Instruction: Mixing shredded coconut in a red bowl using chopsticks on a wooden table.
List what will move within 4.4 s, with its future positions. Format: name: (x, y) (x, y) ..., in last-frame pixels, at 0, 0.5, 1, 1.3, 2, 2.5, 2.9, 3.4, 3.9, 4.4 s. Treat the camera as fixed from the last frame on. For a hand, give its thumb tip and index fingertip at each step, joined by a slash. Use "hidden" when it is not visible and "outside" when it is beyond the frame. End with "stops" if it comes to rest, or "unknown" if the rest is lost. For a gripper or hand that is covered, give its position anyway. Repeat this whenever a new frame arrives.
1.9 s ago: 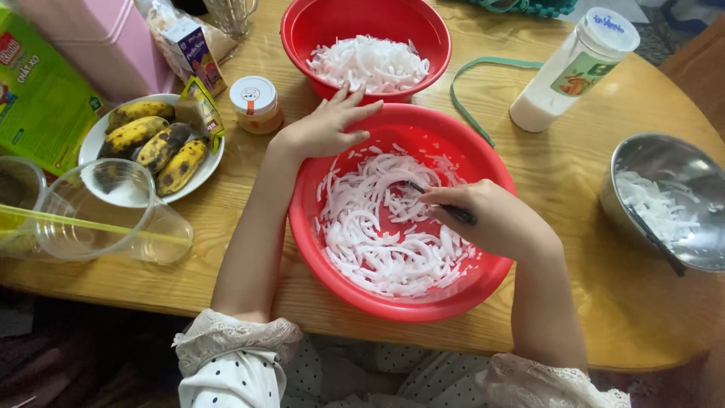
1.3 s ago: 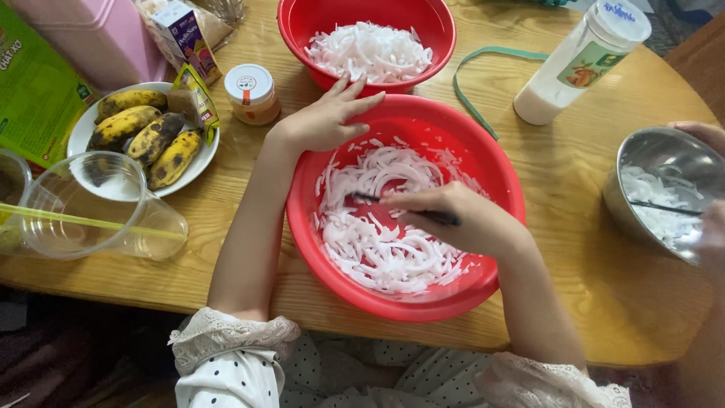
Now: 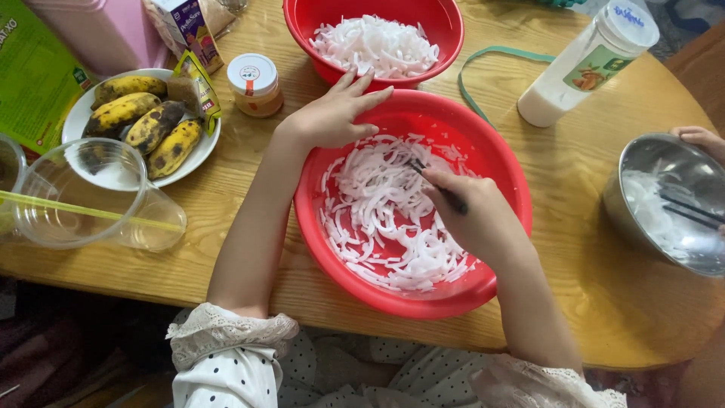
black chopsticks: (438, 186) (458, 258) (473, 182) (424, 209) (439, 187) (507, 229) (446, 213) (444, 258) (439, 201) (477, 263)
right hand: (423, 195)/(417, 179) (451, 263)/(428, 262) (456, 177)/(447, 183) (417, 219)/(397, 210) (429, 198)/(413, 184) (489, 232)/(469, 229) (433, 222)/(412, 205) (443, 275)/(406, 264) (428, 216)/(412, 199) (452, 270)/(447, 273)

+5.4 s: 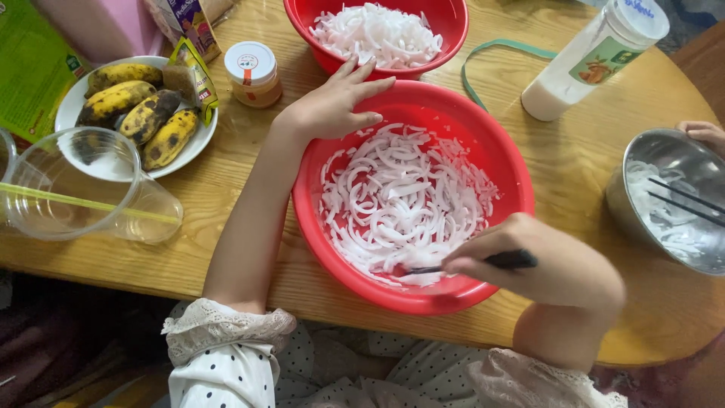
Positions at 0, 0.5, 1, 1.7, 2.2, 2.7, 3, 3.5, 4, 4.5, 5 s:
black chopsticks: (471, 264) (475, 173) (491, 130) (549, 147) (528, 113) (561, 134) (549, 112) (572, 166) (584, 207) (578, 217) (572, 221)
right hand: (455, 274)/(451, 272) (453, 171)/(450, 163) (492, 125)/(480, 127) (556, 113)/(541, 140) (544, 66)/(523, 104) (563, 102)/(549, 129) (557, 101)/(543, 116) (580, 149)/(561, 163) (570, 198)/(555, 213) (581, 195)/(568, 219) (564, 210)/(553, 220)

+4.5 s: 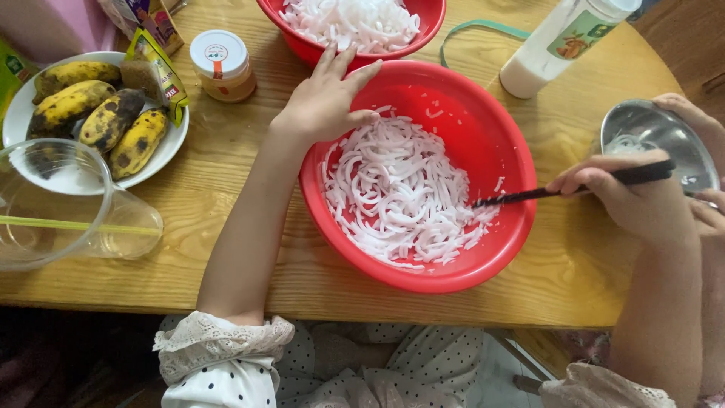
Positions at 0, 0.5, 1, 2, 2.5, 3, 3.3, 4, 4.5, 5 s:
black chopsticks: (573, 187) (571, 192) (502, 248) (457, 176) (499, 174) (464, 185) (487, 196) (441, 164) (505, 227) (485, 188)
right hand: (575, 165)/(563, 189) (563, 181)/(552, 192) (508, 258)/(496, 252) (441, 199)/(425, 188) (483, 179)/(468, 174) (476, 195)/(436, 183) (490, 210)/(464, 200) (437, 184)/(411, 168) (488, 230)/(472, 227) (476, 206)/(456, 196)

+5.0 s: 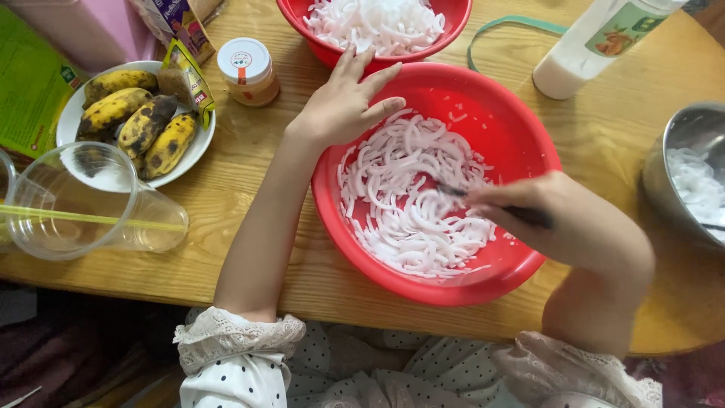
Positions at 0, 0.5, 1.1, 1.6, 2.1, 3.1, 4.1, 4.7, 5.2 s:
black chopsticks: (494, 203) (481, 258) (493, 173) (456, 227) (544, 205) (510, 222) (468, 164) (535, 234) (487, 197)
right hand: (483, 221)/(463, 208) (473, 274)/(429, 255) (472, 172)/(466, 173) (456, 237)/(427, 233) (528, 209)/(513, 200) (504, 230)/(474, 219) (459, 172)/(445, 150) (525, 238)/(496, 239) (481, 214)/(453, 199)

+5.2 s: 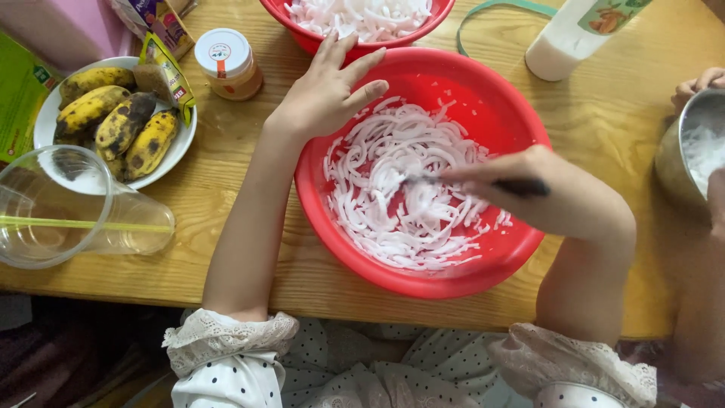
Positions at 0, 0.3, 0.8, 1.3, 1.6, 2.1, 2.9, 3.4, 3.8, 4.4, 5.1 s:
black chopsticks: (476, 184) (508, 213) (439, 180) (479, 268) (431, 226) (464, 198) (536, 155) (452, 226) (531, 186) (463, 141) (468, 210)
right hand: (470, 202)/(441, 187) (492, 221)/(464, 208) (434, 203)/(410, 188) (468, 289)/(426, 271) (423, 244)/(381, 231) (450, 196)/(458, 201) (511, 158)/(500, 145) (460, 235)/(423, 227) (516, 186)/(506, 186) (449, 144)/(438, 118) (478, 216)/(431, 211)

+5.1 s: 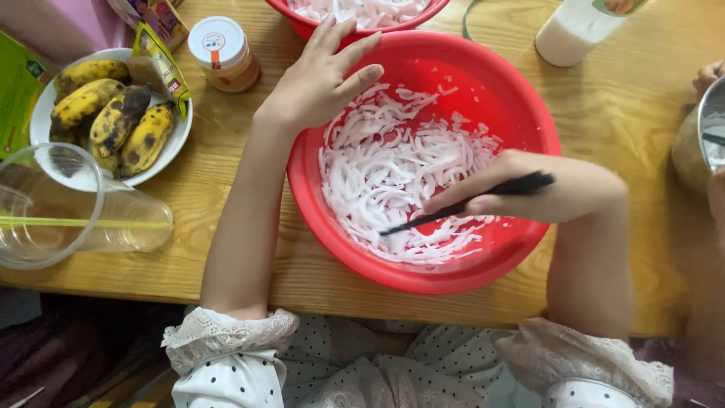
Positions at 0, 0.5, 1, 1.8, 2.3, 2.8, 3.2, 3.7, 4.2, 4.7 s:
black chopsticks: (467, 205) (450, 198) (539, 168) (428, 198) (512, 218) (437, 166) (500, 202) (535, 212) (452, 207) (466, 231)
right hand: (477, 212)/(428, 206) (446, 215)/(407, 201) (520, 167)/(504, 165) (434, 210)/(393, 188) (489, 232)/(464, 233) (433, 191)/(400, 170) (467, 196)/(500, 224) (502, 229)/(479, 215) (440, 229)/(409, 218) (459, 238)/(422, 222)

